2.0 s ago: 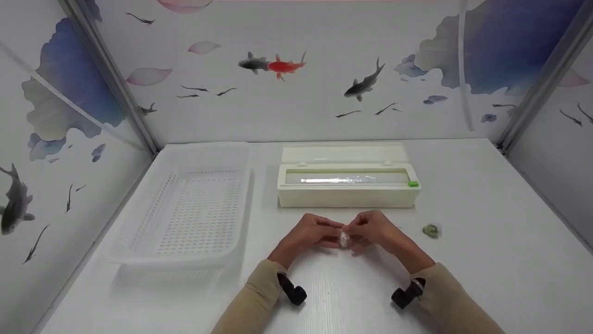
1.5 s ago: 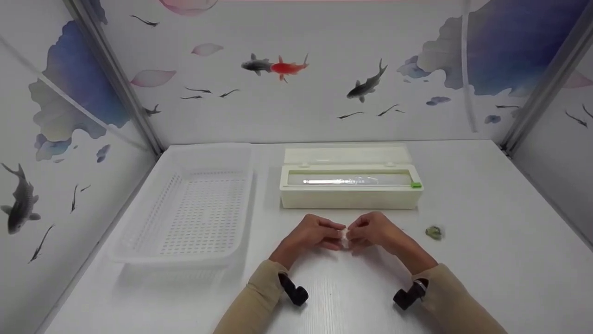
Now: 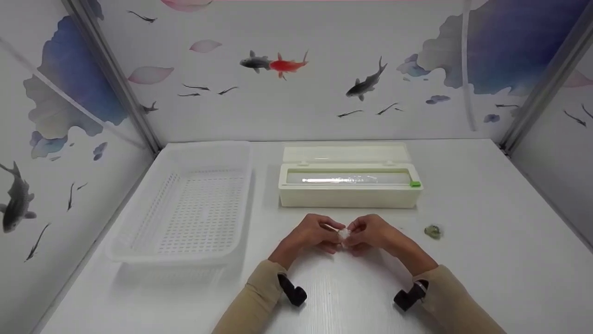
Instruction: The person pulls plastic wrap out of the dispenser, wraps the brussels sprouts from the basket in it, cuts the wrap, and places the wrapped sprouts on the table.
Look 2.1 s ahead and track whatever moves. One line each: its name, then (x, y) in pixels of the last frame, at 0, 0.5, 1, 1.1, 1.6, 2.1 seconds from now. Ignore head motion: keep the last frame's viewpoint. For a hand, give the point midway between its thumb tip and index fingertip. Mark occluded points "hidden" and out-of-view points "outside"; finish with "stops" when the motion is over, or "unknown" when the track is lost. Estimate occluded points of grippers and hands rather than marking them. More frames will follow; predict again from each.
plastic-wrapped brussels sprout: (344, 238) (346, 235) (345, 229) (345, 230) (359, 228) (383, 227)
left hand: (347, 236) (346, 227) (347, 225) (347, 224) (360, 223) (381, 230)
right hand: (349, 238) (353, 229) (354, 224) (355, 223) (364, 225) (386, 227)

